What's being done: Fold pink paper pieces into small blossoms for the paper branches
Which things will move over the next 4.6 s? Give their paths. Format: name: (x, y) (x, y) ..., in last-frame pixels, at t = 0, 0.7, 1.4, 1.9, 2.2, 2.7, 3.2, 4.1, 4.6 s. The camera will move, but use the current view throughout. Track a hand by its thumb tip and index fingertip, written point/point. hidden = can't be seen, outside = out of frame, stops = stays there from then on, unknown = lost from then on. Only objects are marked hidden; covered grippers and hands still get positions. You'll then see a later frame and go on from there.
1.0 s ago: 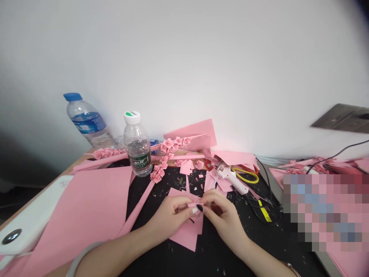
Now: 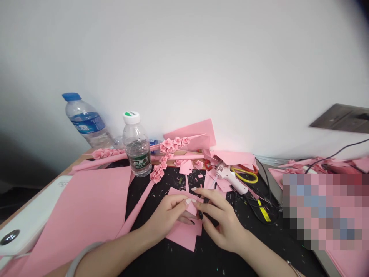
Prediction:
small folded pink paper piece: (193, 207) (194, 211) (196, 214) (195, 213) (195, 215) (196, 214) (195, 212) (198, 215) (194, 204)
left hand: (192, 200)/(198, 206) (200, 213)/(200, 218) (202, 219)/(196, 229) (200, 218)/(196, 232) (200, 222)/(195, 233) (198, 225)/(197, 234) (202, 218)/(202, 229) (201, 216)/(202, 229) (199, 207)/(200, 213)
right hand: (207, 215)/(193, 205) (205, 205)/(202, 203) (202, 210)/(192, 199) (200, 211)/(190, 210) (197, 212)/(191, 215) (195, 217)/(199, 224) (205, 215)/(192, 214) (206, 199)/(204, 209) (203, 203)/(199, 203)

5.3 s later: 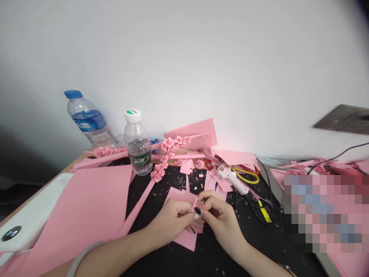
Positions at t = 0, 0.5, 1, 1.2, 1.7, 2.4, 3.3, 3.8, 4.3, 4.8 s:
small folded pink paper piece: (195, 208) (193, 205) (195, 205) (198, 214) (198, 220) (198, 218) (196, 204) (195, 207) (191, 204) (190, 201)
left hand: (203, 215)/(203, 223) (198, 207)/(200, 214) (199, 207)/(202, 216) (202, 217)/(204, 228) (204, 225)/(198, 235) (196, 233)/(196, 232) (198, 207)/(204, 212) (197, 202)/(202, 212) (192, 197)/(195, 211) (196, 201)/(196, 209)
right hand: (200, 207)/(202, 216) (205, 210)/(192, 203) (208, 207)/(198, 201) (203, 205)/(205, 211) (200, 211)/(210, 223) (197, 224)/(205, 229) (204, 204)/(206, 216) (204, 207)/(195, 202) (205, 214)/(191, 199) (205, 214)/(190, 200)

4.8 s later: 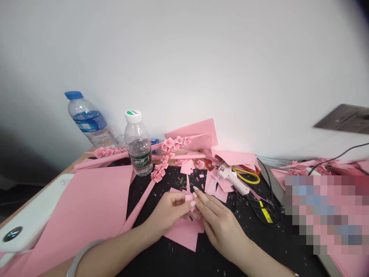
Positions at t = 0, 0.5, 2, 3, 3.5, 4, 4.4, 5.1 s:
small folded pink paper piece: (191, 202) (196, 214) (197, 215) (197, 213) (198, 221) (197, 209) (198, 210) (194, 204)
left hand: (196, 201)/(197, 210) (201, 216)/(197, 225) (202, 218)/(203, 226) (202, 216)/(201, 223) (204, 222)/(200, 229) (201, 212)/(201, 220) (202, 213)/(203, 222) (197, 204)/(200, 213)
right hand: (206, 214)/(191, 200) (204, 208)/(207, 218) (200, 210)/(193, 210) (204, 224)/(193, 210) (202, 213)/(207, 223) (201, 204)/(197, 205) (202, 206)/(201, 214) (205, 209)/(192, 203)

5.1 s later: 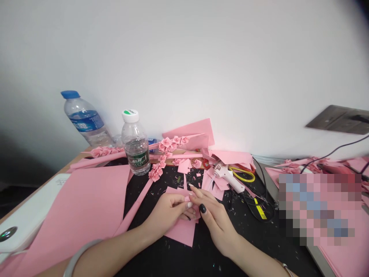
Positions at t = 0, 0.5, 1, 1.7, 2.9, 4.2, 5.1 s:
small folded pink paper piece: (190, 202) (194, 217) (195, 216) (193, 202) (194, 202) stops
left hand: (193, 202)/(196, 210) (198, 218)/(197, 228) (196, 214)/(197, 215) (190, 202)/(196, 202) (192, 206)/(194, 200) (189, 204)/(192, 204) (190, 202)/(193, 202)
right hand: (200, 207)/(188, 201) (197, 208)/(203, 221) (199, 206)/(204, 222) (201, 202)/(201, 210) (201, 202)/(195, 204) (201, 206)/(191, 206) (200, 202)/(199, 202)

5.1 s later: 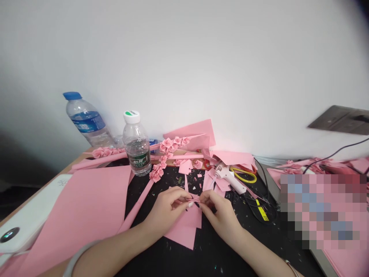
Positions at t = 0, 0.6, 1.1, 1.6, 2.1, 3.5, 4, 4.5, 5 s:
small folded pink paper piece: (194, 200) (194, 205) (192, 212) (193, 213) stops
left hand: (191, 203)/(195, 203) (194, 214)/(193, 207) (190, 221)/(189, 215) (190, 221)/(187, 220) (192, 225)/(188, 224) (187, 220)/(190, 223) (188, 218)/(192, 223) (197, 214)/(193, 221) (195, 211)/(193, 222)
right hand: (201, 203)/(201, 203) (200, 208)/(199, 216) (200, 217)/(200, 225) (200, 219)/(199, 225) (201, 221)/(204, 225) (202, 220)/(205, 226) (202, 219)/(202, 229) (199, 218)/(195, 231) (199, 216)/(199, 227)

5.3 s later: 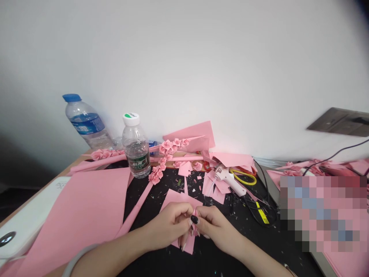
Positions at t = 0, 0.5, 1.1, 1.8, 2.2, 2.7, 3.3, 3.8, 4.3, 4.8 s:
left hand: (193, 222)/(194, 227) (196, 217)/(193, 221) (199, 226)/(191, 223) (199, 226)/(189, 224) (199, 225)/(187, 226) (199, 219)/(186, 224) (200, 220)/(191, 220) (198, 217)/(190, 219) (196, 211)/(189, 219) (195, 209)/(191, 226)
right hand: (194, 216)/(199, 233) (195, 216)/(199, 230) (193, 220)/(197, 232) (192, 228)/(185, 240) (191, 230)/(183, 242) (192, 225)/(184, 240) (195, 221)/(197, 233) (196, 220)/(198, 231) (193, 219)/(190, 233) (192, 217)/(199, 232)

